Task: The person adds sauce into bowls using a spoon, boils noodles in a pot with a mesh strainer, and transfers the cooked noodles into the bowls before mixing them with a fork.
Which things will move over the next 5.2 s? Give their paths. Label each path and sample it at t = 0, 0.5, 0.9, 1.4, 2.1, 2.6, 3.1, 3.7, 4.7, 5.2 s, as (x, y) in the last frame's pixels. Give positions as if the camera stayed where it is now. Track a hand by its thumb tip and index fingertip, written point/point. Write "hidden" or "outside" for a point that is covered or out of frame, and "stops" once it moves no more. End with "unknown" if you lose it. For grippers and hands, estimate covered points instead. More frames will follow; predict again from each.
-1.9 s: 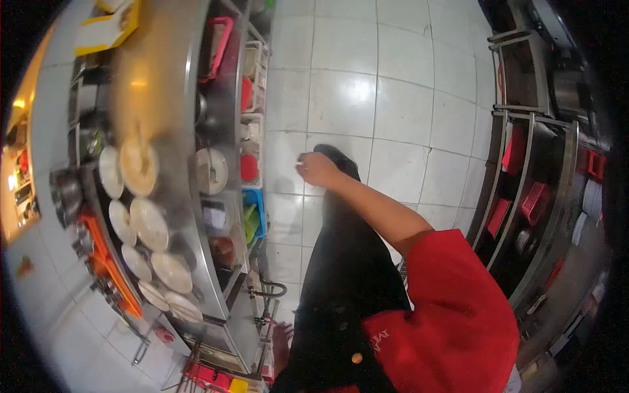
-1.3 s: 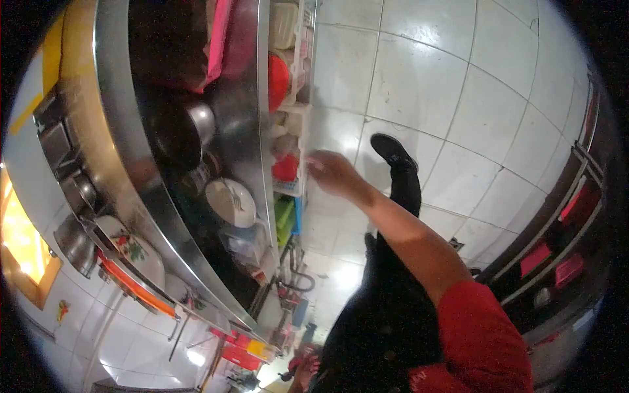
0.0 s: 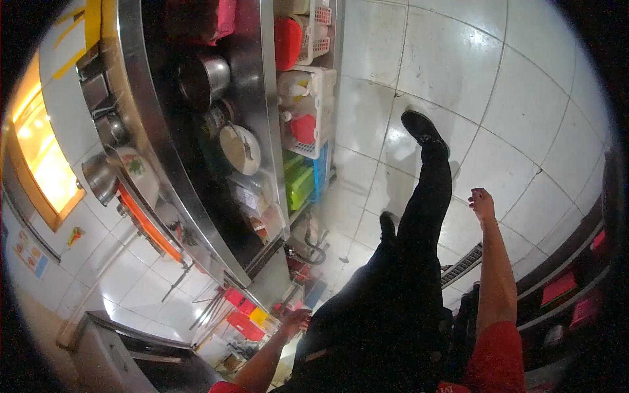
shallow white bowl with fork: (240, 149) (240, 149) (240, 149) (263, 149) (166, 192) (97, 96) (106, 117) stops
mesh strainer with wooden handle: hidden hidden (209, 308) (209, 308) (209, 308) (209, 308) (209, 308) (209, 308) (249, 286) (212, 290)
left hand: (304, 314)/(310, 312) (321, 313)/(325, 309) (330, 319)/(334, 316) (349, 335)/(356, 330) (272, 306)/(273, 301) (177, 277)/(170, 273) (145, 247)/(138, 244) (152, 270)/(145, 268) (241, 286)/(235, 290) (208, 311)/(207, 305)
right hand: (473, 190)/(471, 191) (468, 233)/(468, 234) (368, 221)/(370, 212) (269, 137)/(269, 125) (200, 165)/(214, 147) (100, 79)/(109, 79) (95, 131)/(105, 128) (87, 215)/(86, 210) (181, 308)/(182, 302) (166, 303)/(168, 298)

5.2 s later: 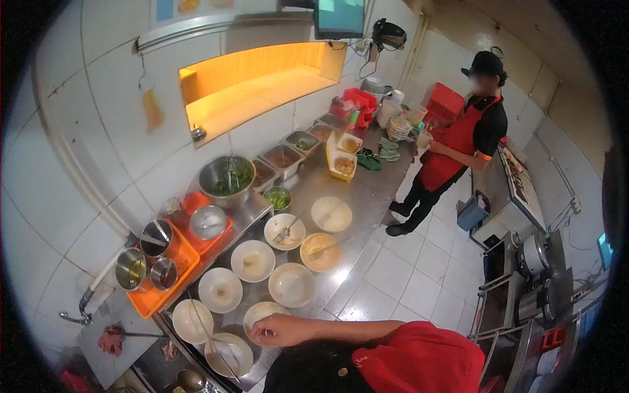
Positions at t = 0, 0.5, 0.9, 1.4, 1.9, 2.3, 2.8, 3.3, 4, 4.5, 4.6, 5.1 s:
mesh strainer with wooden handle: (187, 380) (176, 387) (168, 392) outside (144, 391) (157, 387) (151, 391) stops

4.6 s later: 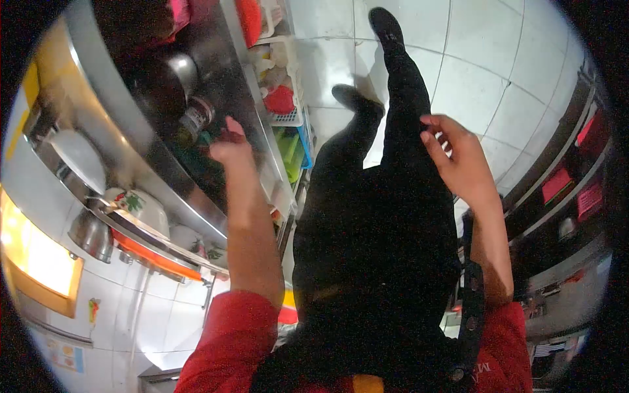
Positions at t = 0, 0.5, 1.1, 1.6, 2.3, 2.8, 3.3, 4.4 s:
clear plastic sauce cup: hidden hidden hidden (261, 148) (182, 317) (89, 309) (65, 278) (56, 240)
metal spoon: hidden hidden hidden hidden (176, 337) (86, 352) (46, 304) (38, 235)
left hand: (205, 134)/(215, 123) (212, 135)/(212, 126) (241, 132)/(239, 129) (269, 165)/(273, 159) (218, 329)/(211, 316) (116, 318)/(118, 313) (85, 289)/(90, 288) (72, 252)/(78, 256)
right hand: (429, 135)/(428, 120) (397, 197)/(398, 179) (364, 193)/(357, 163) (375, 160)/(366, 128) outside (71, 361)/(73, 359) (40, 307)/(42, 314) (19, 233)/(28, 228)

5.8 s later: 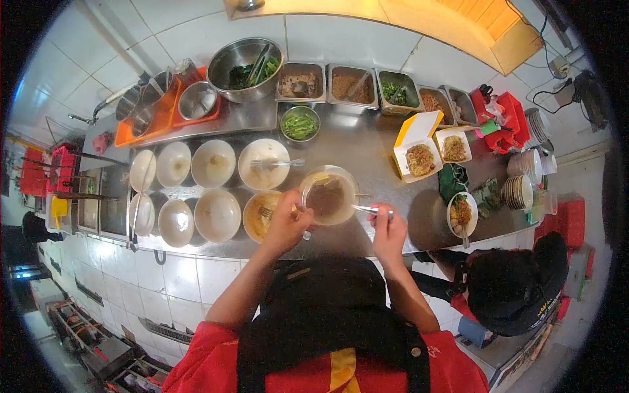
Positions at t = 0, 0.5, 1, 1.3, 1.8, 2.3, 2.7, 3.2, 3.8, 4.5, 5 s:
clear plastic sauce cup: (326, 198) (327, 197) (328, 198) (327, 197) (302, 181) (283, 176) (280, 176) (286, 178) (315, 191) (320, 195) (274, 180)
metal spoon: (359, 208) (354, 211) (357, 208) (356, 203) (357, 194) (356, 197) (342, 207) (345, 210) (345, 208) (345, 203) (356, 204)
left hand: (311, 213)/(302, 208) (311, 214)/(301, 209) (312, 214)/(302, 209) (309, 211)/(300, 206) (289, 196)/(281, 193) (270, 190)/(263, 191) (267, 191)/(259, 192) (272, 192)/(265, 193) (299, 205)/(290, 200) (304, 210)/(296, 206) (262, 195)/(256, 195)
right hand: (380, 208)/(373, 208) (372, 212)/(365, 211) (380, 203)/(370, 207) (385, 199)/(375, 202) (390, 192)/(381, 195) (386, 197)/(377, 198) (354, 225)/(354, 217) (356, 229)/(356, 222) (367, 214)/(362, 212) (373, 202)/(364, 203) (379, 211)/(375, 210)

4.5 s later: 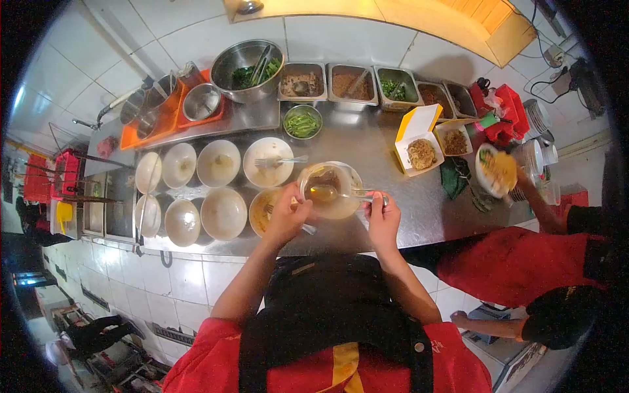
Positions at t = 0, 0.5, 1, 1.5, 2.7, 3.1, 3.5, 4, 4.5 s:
clear plastic sauce cup: (324, 189) (279, 175) (275, 186) (293, 228) hidden hidden hidden hidden hidden
metal spoon: (349, 196) (360, 197) (336, 204) (311, 237) hidden hidden hidden hidden hidden
left hand: (309, 204)/(301, 200) (267, 191)/(261, 191) (262, 201)/(256, 199) (275, 240)/(269, 239) (283, 236)/(279, 229) (291, 293)/(301, 285) (140, 117)/(143, 122) (172, 99)/(174, 106) (155, 102)/(152, 106)
right hand: (377, 193)/(367, 196) (383, 202)/(378, 201) (358, 228)/(357, 225) (333, 235)/(328, 234) (386, 330)/(385, 330) (321, 299)/(320, 294) (240, 260)/(239, 252) (217, 221)/(219, 214) (220, 212)/(222, 203)

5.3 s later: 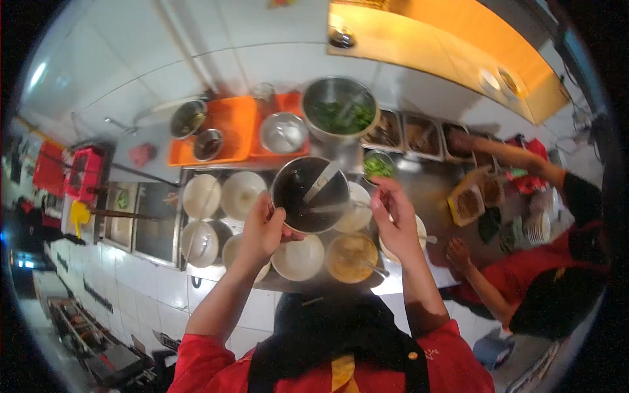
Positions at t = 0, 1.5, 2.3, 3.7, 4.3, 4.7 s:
steel pot of dark sauce: (311, 195) (402, 259) (400, 255) (362, 229) (353, 233) (259, 154)
steel sauce spoon: (339, 206) (423, 267) (417, 261) (414, 258) (371, 248) (275, 162)
left hand: (282, 210)/(283, 204) (378, 261)/(373, 261) (374, 257)/(369, 257) (339, 239)/(336, 238) (327, 239)/(325, 236) (243, 174)/(242, 171)
right hand: (370, 204)/(373, 186) (422, 279)/(422, 267) (431, 262)/(429, 258) (416, 278)/(417, 268) (387, 237)/(384, 229) (373, 223)/(373, 206)

